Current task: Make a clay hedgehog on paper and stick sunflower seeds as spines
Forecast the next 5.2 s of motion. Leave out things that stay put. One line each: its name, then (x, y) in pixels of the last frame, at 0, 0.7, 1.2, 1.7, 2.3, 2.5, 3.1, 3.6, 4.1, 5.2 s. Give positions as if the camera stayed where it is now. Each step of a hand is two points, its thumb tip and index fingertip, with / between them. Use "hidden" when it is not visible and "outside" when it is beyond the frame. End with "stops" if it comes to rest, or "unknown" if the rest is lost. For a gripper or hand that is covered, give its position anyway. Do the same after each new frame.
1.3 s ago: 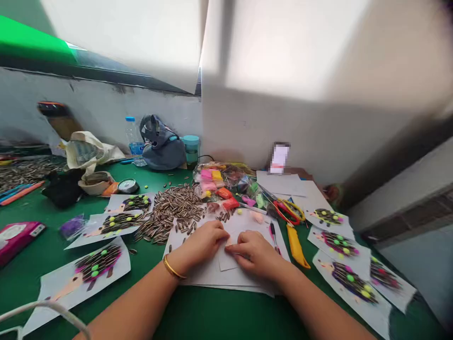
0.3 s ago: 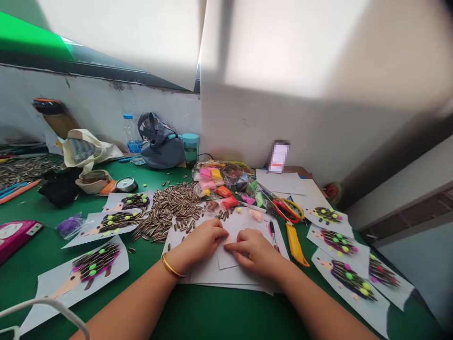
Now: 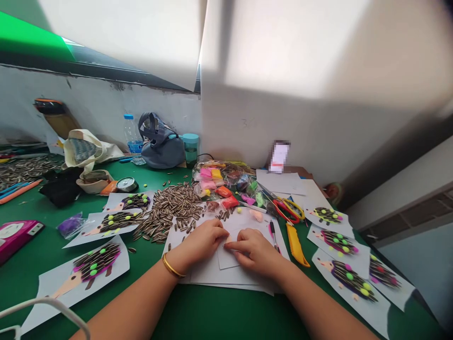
right hand: (236, 253)/(224, 247) (239, 252)/(225, 244) (240, 249)/(229, 246) (242, 251)/(230, 246) (242, 252)/(232, 250) (241, 251)/(233, 251) (242, 247)/(234, 249) (242, 248)/(230, 244) (239, 252)/(226, 247) (237, 253)/(223, 244)

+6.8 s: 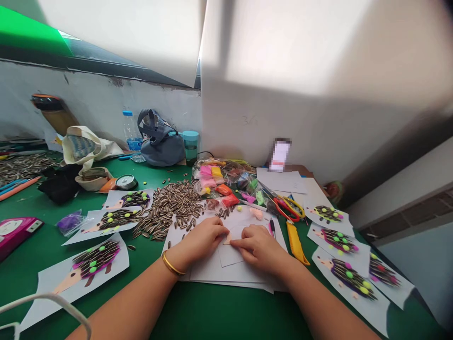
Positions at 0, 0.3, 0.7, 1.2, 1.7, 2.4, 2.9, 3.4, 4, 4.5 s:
left hand: (225, 237)/(231, 236) (224, 237)/(230, 237) (226, 237)/(231, 237) (224, 238)/(232, 238) (220, 235)/(229, 227) stops
right hand: (240, 248)/(229, 245) (243, 247)/(230, 244) (240, 248)/(228, 244) (244, 241)/(232, 233) (240, 244)/(229, 239) (240, 243)/(229, 238) (241, 246)/(228, 241) (239, 247)/(226, 240) (240, 244)/(227, 238) (240, 250)/(225, 246)

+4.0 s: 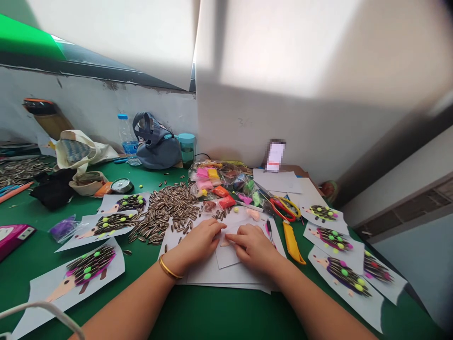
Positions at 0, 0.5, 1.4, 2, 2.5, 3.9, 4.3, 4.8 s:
left hand: (217, 237)/(227, 229) (217, 237)/(227, 229) (217, 238)/(227, 229) (217, 237)/(227, 229) (218, 237)/(227, 229) (216, 243)/(226, 238) stops

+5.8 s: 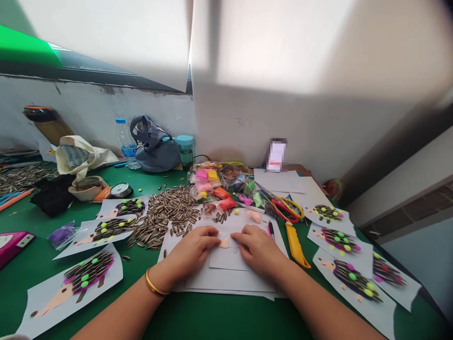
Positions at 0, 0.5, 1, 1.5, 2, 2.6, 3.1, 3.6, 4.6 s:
left hand: (208, 245)/(222, 243) (215, 247)/(220, 246) (219, 246)/(223, 246) (221, 247)/(228, 240) (219, 250)/(228, 238) (224, 248)/(227, 228) (222, 247)/(225, 229) (217, 245)/(223, 238) (219, 245)/(220, 244)

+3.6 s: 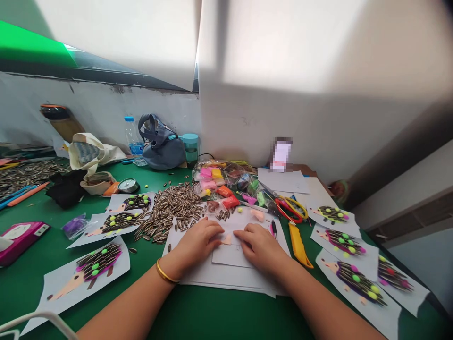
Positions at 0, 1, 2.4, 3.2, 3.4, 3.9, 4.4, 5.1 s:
left hand: (220, 241)/(226, 235) (222, 241)/(223, 240) (223, 236)/(227, 230) (231, 242)/(230, 226) (232, 240)/(230, 224) (231, 236)/(229, 223) (220, 229)/(227, 226) (219, 231)/(227, 229)
right hand: (244, 242)/(233, 234) (244, 242)/(234, 234) (244, 241)/(233, 234) (243, 242)/(233, 234) (243, 242)/(233, 235) (243, 242)/(233, 235) (244, 241)/(233, 234) (248, 229)/(242, 221)

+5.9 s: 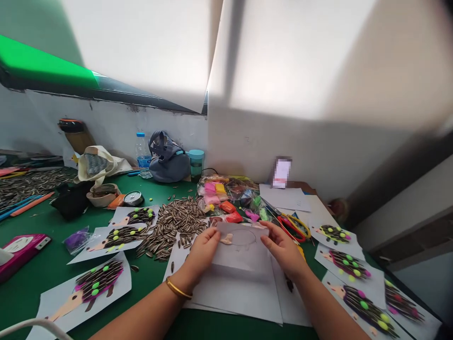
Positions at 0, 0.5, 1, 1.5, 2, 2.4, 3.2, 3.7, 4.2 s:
left hand: (225, 231)/(226, 237) (230, 233)/(231, 230) (239, 244)/(237, 240) (237, 245)/(237, 238) (238, 249)/(235, 244) (239, 249)/(236, 245) (238, 248)/(237, 238) (236, 242)/(235, 241) (235, 242)/(235, 237)
right hand: (261, 235)/(259, 223) (256, 236)/(250, 239) (259, 236)/(253, 235) (258, 236)/(253, 235) (258, 237)/(253, 236) (257, 238)/(252, 236) (257, 238)/(251, 234) (255, 239)/(251, 243) (255, 240)/(251, 246)

